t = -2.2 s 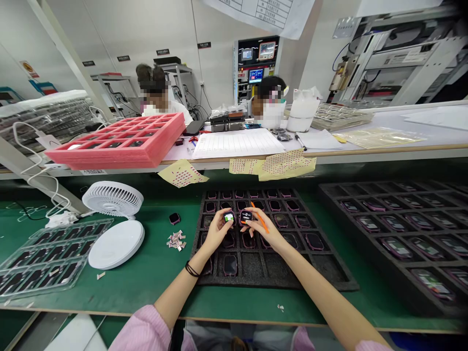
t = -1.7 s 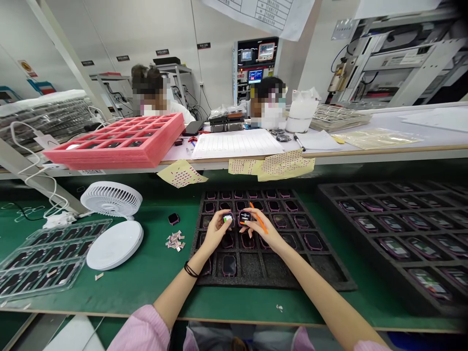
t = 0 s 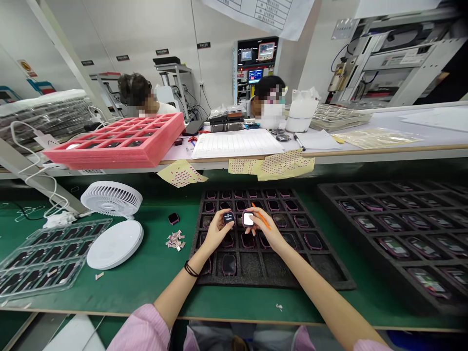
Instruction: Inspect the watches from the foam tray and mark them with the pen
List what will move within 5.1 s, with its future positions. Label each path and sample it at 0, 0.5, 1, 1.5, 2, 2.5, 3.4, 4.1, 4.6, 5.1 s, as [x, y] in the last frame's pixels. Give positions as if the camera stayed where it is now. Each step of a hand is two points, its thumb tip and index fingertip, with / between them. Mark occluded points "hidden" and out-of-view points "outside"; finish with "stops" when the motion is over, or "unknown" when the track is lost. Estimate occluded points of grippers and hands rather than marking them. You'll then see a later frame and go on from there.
right hand: [250, 216]/[247, 212] [250, 215]/[247, 212] [251, 214]/[249, 214] [244, 222]/[244, 210] [249, 216]/[247, 211] [244, 222]/[245, 211] [242, 226]/[244, 214] [243, 224]/[246, 213] [248, 216]/[245, 215] [244, 225]/[244, 210]

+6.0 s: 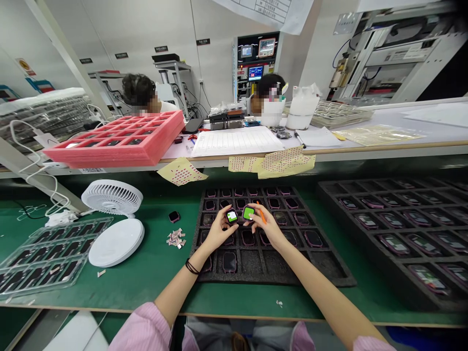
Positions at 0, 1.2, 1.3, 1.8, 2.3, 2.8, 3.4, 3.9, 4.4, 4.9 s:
orange pen: [261, 213] [253, 225] [253, 228] [253, 227] [253, 230] [264, 218] [263, 221] [263, 223] [262, 224] [253, 221]
purple smartwatch: [232, 216] [234, 232] [234, 233] [235, 233] [236, 235] [230, 225] stops
purple smartwatch: [249, 213] [240, 228] [241, 229] [242, 229] [243, 231] [235, 223] stops
left hand: [239, 225]/[232, 206] [242, 237]/[245, 219] [244, 239]/[246, 219] [241, 240]/[247, 217] [242, 241]/[250, 221] [237, 231]/[237, 211] stops
right hand: [250, 214]/[248, 206] [241, 229]/[234, 218] [241, 231]/[234, 222] [242, 233]/[235, 222] [240, 239]/[235, 223] [265, 207]/[250, 214] [262, 212]/[250, 222] [261, 214]/[248, 224] [258, 215]/[246, 227] [238, 230]/[250, 228]

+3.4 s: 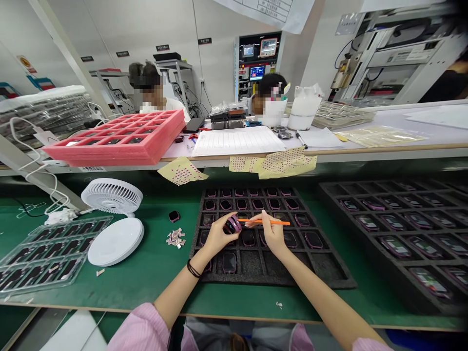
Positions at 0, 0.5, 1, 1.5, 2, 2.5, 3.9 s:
orange pen: [264, 221] [263, 224] [262, 225] [253, 221] [257, 218] [261, 217] [264, 262]
purple smartwatch: [230, 227] [231, 227] [232, 228] [231, 227] [232, 225] [233, 217] [249, 262]
purple smartwatch: [236, 224] [237, 224] [238, 225] [238, 223] [241, 223] [246, 220] hidden
left hand: [237, 232]/[238, 213] [237, 233]/[239, 213] [238, 235]/[239, 213] [239, 233]/[240, 214] [245, 232]/[240, 215] [239, 225]/[232, 210] [257, 284]/[274, 279]
right hand: [262, 213]/[250, 223] [262, 214]/[249, 224] [259, 216]/[247, 227] [238, 230]/[250, 228] [243, 224]/[256, 224] [250, 217]/[261, 222] [260, 268]/[251, 259]

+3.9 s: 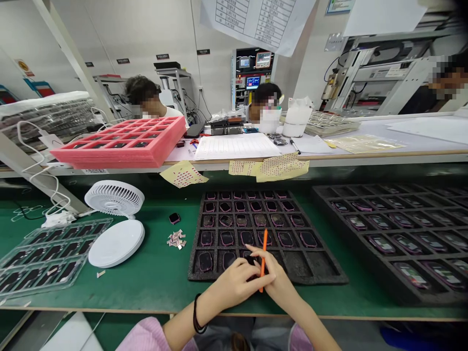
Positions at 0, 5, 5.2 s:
orange pen: [263, 259] [168, 236] [168, 236]
purple smartwatch: [249, 259] [254, 280] [254, 280]
left hand: [257, 281]/[273, 275] [246, 240]/[257, 243] [248, 249]/[260, 251]
right hand: [259, 265]/[251, 257] [249, 265]/[237, 245] [238, 234]/[226, 227]

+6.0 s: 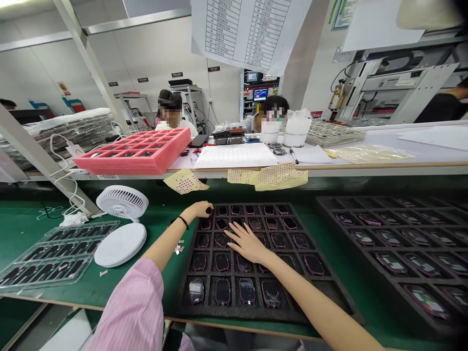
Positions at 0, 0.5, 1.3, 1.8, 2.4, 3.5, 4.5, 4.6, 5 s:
stack of purple smartwatches: [209, 211] [224, 208] [236, 205] [252, 206] [240, 216] [242, 223] stops
left hand: [208, 215]/[213, 209] [222, 214]/[228, 208] [233, 212]/[241, 206] [258, 208]/[256, 205] [241, 207]/[244, 210] [241, 211]/[247, 216] [241, 211]/[245, 219] stops
right hand: [229, 243]/[224, 230] [229, 243]/[224, 231] [228, 241]/[225, 230] [229, 242]/[225, 231] [245, 219]/[241, 207] [240, 227]/[239, 207] [248, 221]/[239, 209] stops

